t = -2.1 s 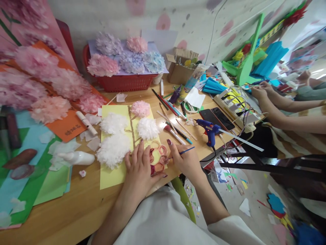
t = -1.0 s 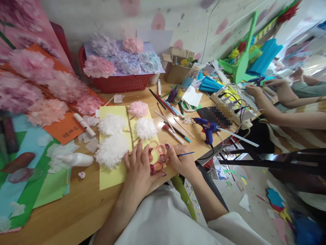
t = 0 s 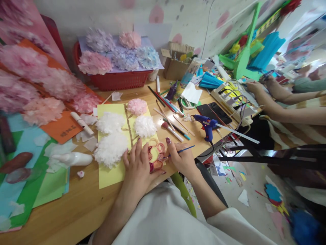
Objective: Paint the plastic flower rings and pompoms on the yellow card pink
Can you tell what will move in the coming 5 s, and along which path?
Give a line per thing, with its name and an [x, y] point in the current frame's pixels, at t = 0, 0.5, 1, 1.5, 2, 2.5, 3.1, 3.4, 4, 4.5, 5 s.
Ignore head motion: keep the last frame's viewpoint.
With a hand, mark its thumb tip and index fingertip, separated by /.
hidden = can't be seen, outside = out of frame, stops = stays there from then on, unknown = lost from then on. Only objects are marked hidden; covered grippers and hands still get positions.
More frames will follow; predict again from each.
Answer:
thin blue paintbrush: [179, 151] [181, 147] [187, 155] [189, 154] [193, 154] [188, 152] [188, 151] [189, 151] [191, 152] [193, 154] [190, 150]
right hand: [166, 139]/[167, 160] [168, 136]/[171, 154] [174, 149]/[183, 159] [175, 152]/[186, 159] [178, 151]/[189, 160] [175, 150]/[182, 156] [176, 154]/[181, 156] [176, 156]/[181, 156] [179, 156]/[180, 156] [182, 157]/[182, 158] [184, 152]/[181, 155]

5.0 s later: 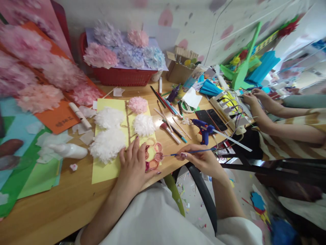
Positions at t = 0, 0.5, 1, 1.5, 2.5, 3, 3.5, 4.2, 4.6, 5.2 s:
thin blue paintbrush: [187, 152] [174, 142] [173, 144] [171, 141] [183, 145] [183, 145] [184, 146] [176, 153] [175, 150] [178, 152]
right hand: [181, 153]/[177, 157] [164, 144]/[165, 151] [166, 144]/[165, 149] [164, 139]/[166, 138] [180, 143]/[179, 148] [178, 142]/[181, 148] [177, 141]/[180, 153] [167, 153]/[171, 160] stops

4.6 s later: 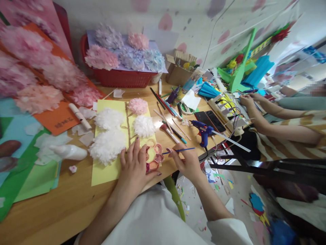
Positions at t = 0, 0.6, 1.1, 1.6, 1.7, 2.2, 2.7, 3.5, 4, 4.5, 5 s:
thin blue paintbrush: [176, 151] [179, 153] [178, 152] [178, 153] [178, 155] [179, 150] [175, 146] [178, 158] [178, 157] [181, 156] [178, 154]
right hand: [171, 151]/[172, 159] [170, 152]/[172, 159] [171, 151]/[174, 159] [170, 152]/[174, 160] [169, 152]/[173, 160] [172, 148]/[175, 157] [168, 144]/[172, 155] [171, 155]/[173, 163] [171, 154]/[174, 163] [170, 154]/[174, 163] [170, 151]/[173, 160]

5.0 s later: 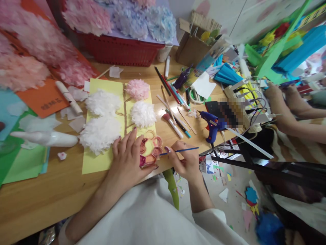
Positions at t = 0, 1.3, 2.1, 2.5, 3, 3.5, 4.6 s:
thin blue paintbrush: [177, 151] [174, 144] [183, 154] [182, 149] [184, 149] [183, 146] [183, 155]
right hand: [168, 146]/[171, 156] [162, 140]/[166, 150] [172, 148]/[174, 158] [173, 146]/[176, 157] [177, 139]/[181, 160] [174, 147]/[171, 149] [173, 149]/[173, 156]

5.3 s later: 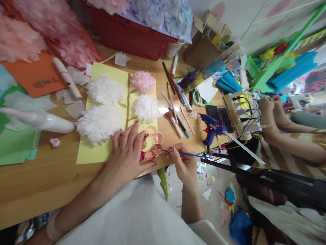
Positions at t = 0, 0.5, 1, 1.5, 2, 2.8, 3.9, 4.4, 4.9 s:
thin blue paintbrush: [179, 153] [183, 155] [179, 156] [179, 152] [181, 149] stops
right hand: [170, 147]/[167, 155] [174, 149]/[173, 155] [169, 150]/[170, 157] [170, 146]/[170, 155] [171, 142]/[171, 153] [169, 142]/[171, 154] stops

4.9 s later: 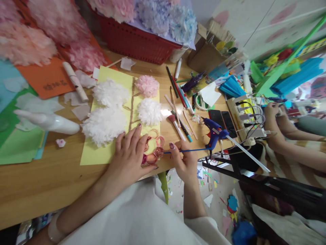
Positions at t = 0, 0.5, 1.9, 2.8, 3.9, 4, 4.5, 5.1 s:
thin blue paintbrush: [183, 151] [184, 150] [185, 153] [182, 157] [189, 163] [189, 163] [192, 165] [191, 162]
right hand: [171, 144]/[173, 156] [172, 144]/[173, 155] [173, 147]/[175, 157] [172, 152]/[171, 153] [176, 158]/[174, 159] [177, 158]/[174, 159] stops

